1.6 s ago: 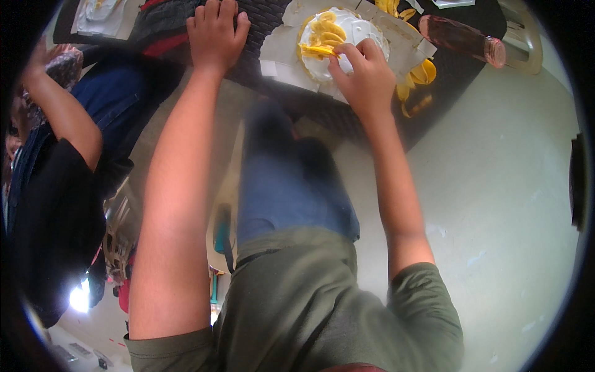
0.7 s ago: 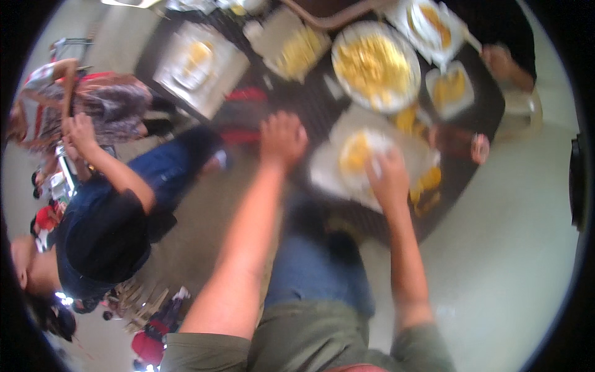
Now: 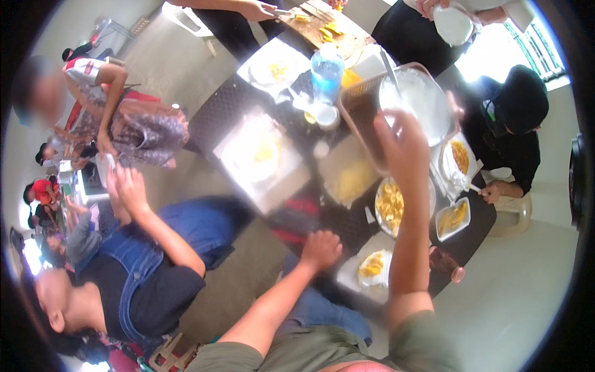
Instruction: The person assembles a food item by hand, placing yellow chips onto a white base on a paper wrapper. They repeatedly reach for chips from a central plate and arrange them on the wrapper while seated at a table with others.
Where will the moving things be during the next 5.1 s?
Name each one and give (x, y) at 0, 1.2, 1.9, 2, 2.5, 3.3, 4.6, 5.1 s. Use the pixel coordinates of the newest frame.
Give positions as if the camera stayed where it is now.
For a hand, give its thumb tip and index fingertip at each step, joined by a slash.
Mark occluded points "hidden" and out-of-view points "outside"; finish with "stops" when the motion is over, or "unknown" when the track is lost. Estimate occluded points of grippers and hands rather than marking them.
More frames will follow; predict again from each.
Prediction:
yellow mango slice: hidden hidden hidden hidden (334, 36) (338, 23) (379, 263) (378, 258)
right hand: (382, 121)/(385, 116) (333, 48)/(341, 44) (339, 49)/(343, 47) (339, 48)/(342, 46) (339, 50)/(342, 48) (328, 33)/(335, 32) (383, 269)/(385, 263) (383, 263)/(386, 258)

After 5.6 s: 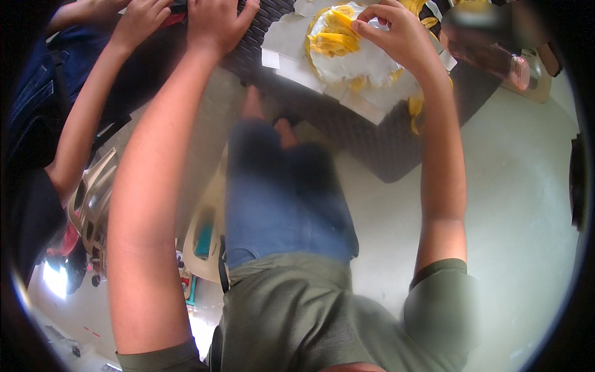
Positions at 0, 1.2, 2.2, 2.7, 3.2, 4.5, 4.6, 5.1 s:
left hand: outside outside (270, 40)/(261, 32) (271, 41)/(264, 32) stops
right hand: (359, 27)/(366, 25) (335, 44)/(340, 28) unknown

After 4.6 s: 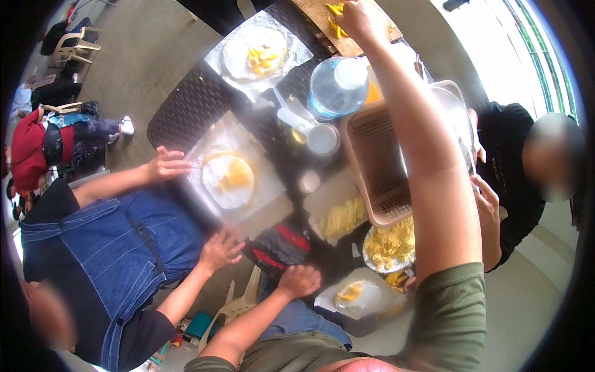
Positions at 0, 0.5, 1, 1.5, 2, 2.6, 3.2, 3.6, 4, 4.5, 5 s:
yellow mango slice: hidden hidden hidden hidden hidden (355, 27) (346, 9) (371, 148) (366, 299) (354, 284) (354, 285)
left hand: (318, 279)/(316, 275) (319, 279)/(317, 275) (319, 278)/(318, 274) (319, 279)/(318, 275) (319, 279)/(318, 275) (320, 279)/(318, 275) (319, 276)/(315, 275) (317, 267)/(312, 262) (319, 262)/(314, 257) (319, 268)/(313, 264) unknown
right hand: (338, 15)/(338, 17) (347, 18)/(351, 16) (345, 20)/(346, 13) (350, 23)/(350, 13) (354, 27)/(343, 8) (357, 31)/(359, 21) outside/(349, 3) (476, 157)/(467, 142) (364, 308)/(365, 300) (357, 291)/(361, 284) (362, 291)/(363, 285)

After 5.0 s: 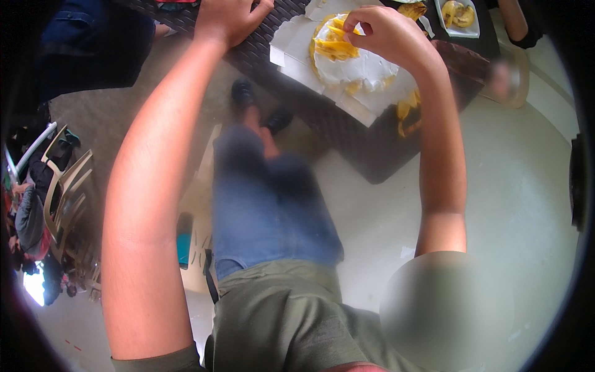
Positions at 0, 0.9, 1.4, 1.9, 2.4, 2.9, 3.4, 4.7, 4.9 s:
right hand: (356, 38)/(355, 31) (354, 34)/(354, 29) (386, 91)/(384, 87) (380, 96)/(383, 89) (371, 110)/(374, 112) (368, 106)/(368, 113) (368, 105)/(369, 115) (362, 102)/(366, 110) (362, 103)/(368, 109)

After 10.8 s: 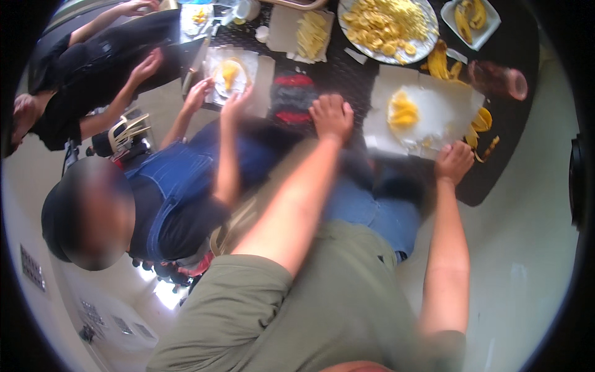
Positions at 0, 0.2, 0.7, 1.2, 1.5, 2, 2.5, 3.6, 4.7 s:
left hand: (347, 105)/(339, 103) (346, 104)/(339, 102) (346, 105)/(339, 102) (351, 102)/(341, 99) (354, 128)/(346, 119) (359, 120)/(349, 108) (371, 123)/(373, 116) (378, 113)/(384, 120) (379, 114)/(385, 116)
right hand: (448, 145)/(455, 144) (448, 145)/(455, 144) (447, 144)/(454, 143) (457, 131)/(461, 130) (446, 144)/(446, 143) (441, 179)/(435, 169) (454, 106)/(445, 99) (451, 137)/(450, 128) (443, 147)/(436, 144)

